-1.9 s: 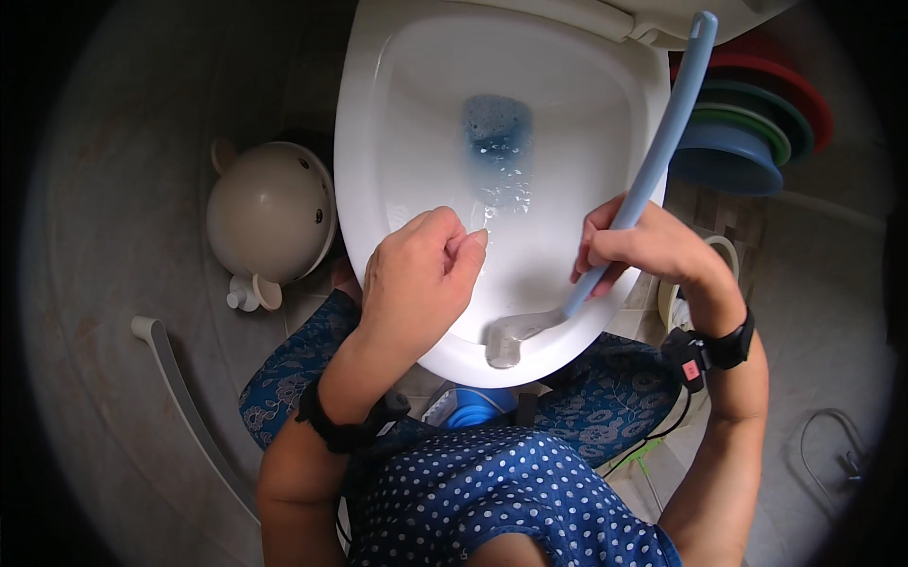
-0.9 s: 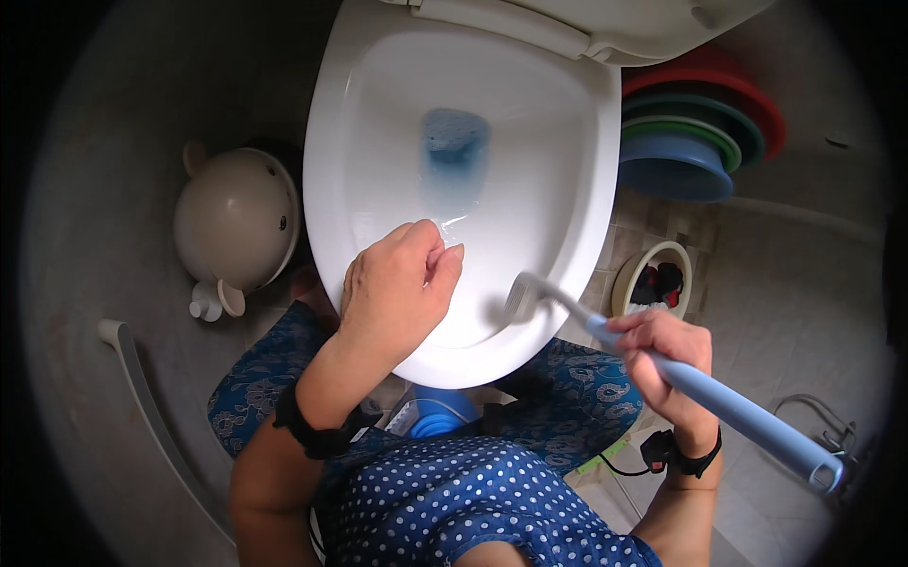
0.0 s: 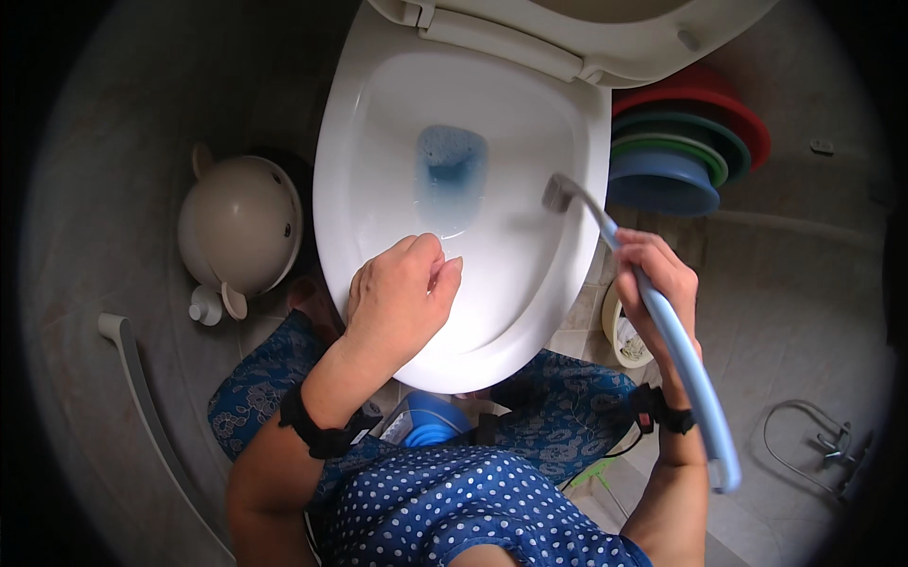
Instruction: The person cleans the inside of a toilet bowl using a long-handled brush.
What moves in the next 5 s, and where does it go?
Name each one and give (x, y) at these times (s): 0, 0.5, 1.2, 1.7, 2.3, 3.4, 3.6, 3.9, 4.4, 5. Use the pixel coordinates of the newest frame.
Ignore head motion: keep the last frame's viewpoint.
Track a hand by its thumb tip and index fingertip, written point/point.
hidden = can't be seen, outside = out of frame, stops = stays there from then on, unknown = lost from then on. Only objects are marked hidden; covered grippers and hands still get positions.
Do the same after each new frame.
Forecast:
toilet brush with long blue handle: (644, 283) (543, 187) (563, 296) (532, 306) (554, 248) (557, 376) (559, 300) (549, 364) (578, 276) (530, 236)
left hand: (452, 264)/(428, 276) (435, 240)/(410, 253) (434, 239)/(408, 252) (431, 235)/(406, 248) (414, 223)/(388, 242) (418, 244)/(396, 257) (444, 254)/(419, 264) (439, 264)/(416, 272) (456, 280)/(433, 285) (473, 287)/(451, 288)
right hand: (617, 258)/(621, 247) (520, 186)/(522, 179) (541, 287)/(530, 286) (542, 302)/(525, 303) (551, 239)/(536, 230) (551, 381)/(554, 368) (545, 315)/(557, 302) (535, 371)/(554, 359) (558, 279)/(568, 264) (525, 259)/(536, 251)

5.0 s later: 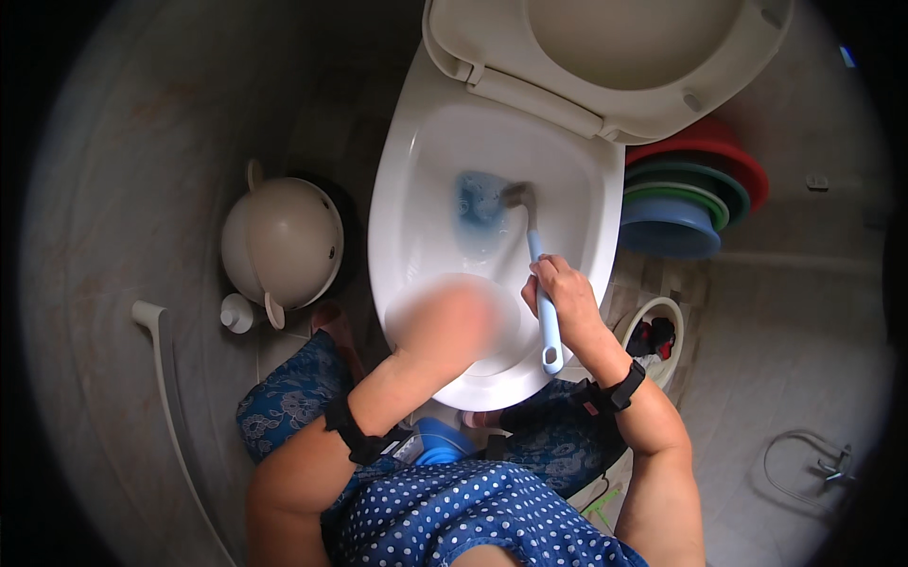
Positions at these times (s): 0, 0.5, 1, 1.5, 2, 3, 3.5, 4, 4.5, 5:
toilet brush with long blue handle: (539, 269) (538, 278) (540, 309) (524, 272) (501, 282) (574, 254) (579, 244) (582, 235) (545, 226) (533, 265)
right hand: (534, 289)/(544, 282) (527, 313)/(541, 308) (521, 315)/(535, 308) (514, 281)/(515, 266) (496, 299)/(493, 282) (586, 280)/(580, 247) (573, 269)/(568, 236) (573, 260)/(567, 226) (540, 249)/(535, 215) (542, 294)/(531, 275)

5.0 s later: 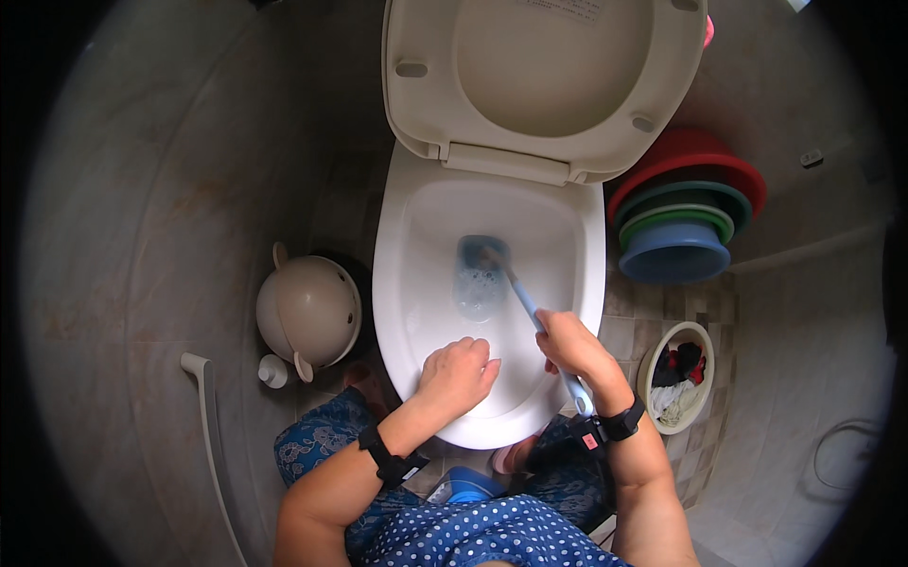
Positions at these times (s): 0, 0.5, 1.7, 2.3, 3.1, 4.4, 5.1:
toilet brush with long blue handle: (532, 312) (500, 318) (500, 342) (514, 307) (511, 367) (484, 344) (493, 345)
left hand: (496, 364)/(482, 361) (496, 362)/(491, 319) (486, 382)/(478, 363) (492, 373)/(490, 331) (518, 401)/(517, 368) (482, 364)/(486, 328) (482, 372)/(491, 323)
right hand: (542, 337)/(533, 321) (507, 330)/(493, 326) (503, 342)/(506, 351) (517, 353)/(522, 308) (533, 422)/(529, 391) (495, 377)/(486, 356) (491, 368)/(482, 346)

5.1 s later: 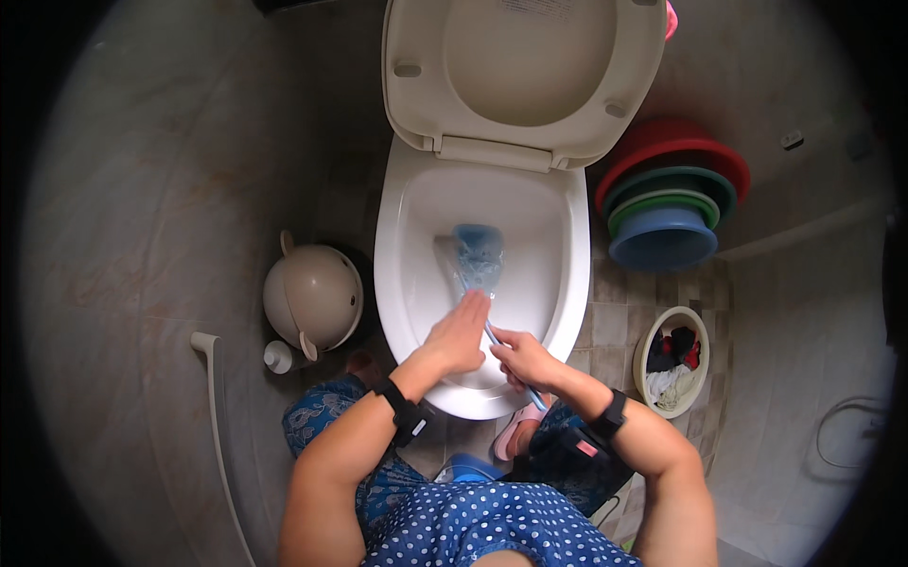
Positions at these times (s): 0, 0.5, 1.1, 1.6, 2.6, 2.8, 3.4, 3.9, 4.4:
toilet brush with long blue handle: (487, 325) (478, 324) (487, 349) (489, 336) (487, 323) (510, 355) (544, 351) (556, 354) (564, 336)
left hand: (477, 351)/(484, 304) (477, 352)/(477, 303) (484, 382)/(485, 328) (483, 372)/(486, 311) (486, 357)/(486, 302) (501, 393)/(506, 340) (530, 384)/(532, 338) (542, 374)/(544, 337) (555, 350)/(550, 316)
right hand: (485, 345)/(476, 327) (486, 350)/(477, 326) (501, 375)/(489, 351) (498, 359)/(487, 333) (502, 352)/(489, 331) (539, 384)/(521, 364) (571, 376)/(555, 361) (582, 377)/(572, 362) (571, 369)/(564, 340)

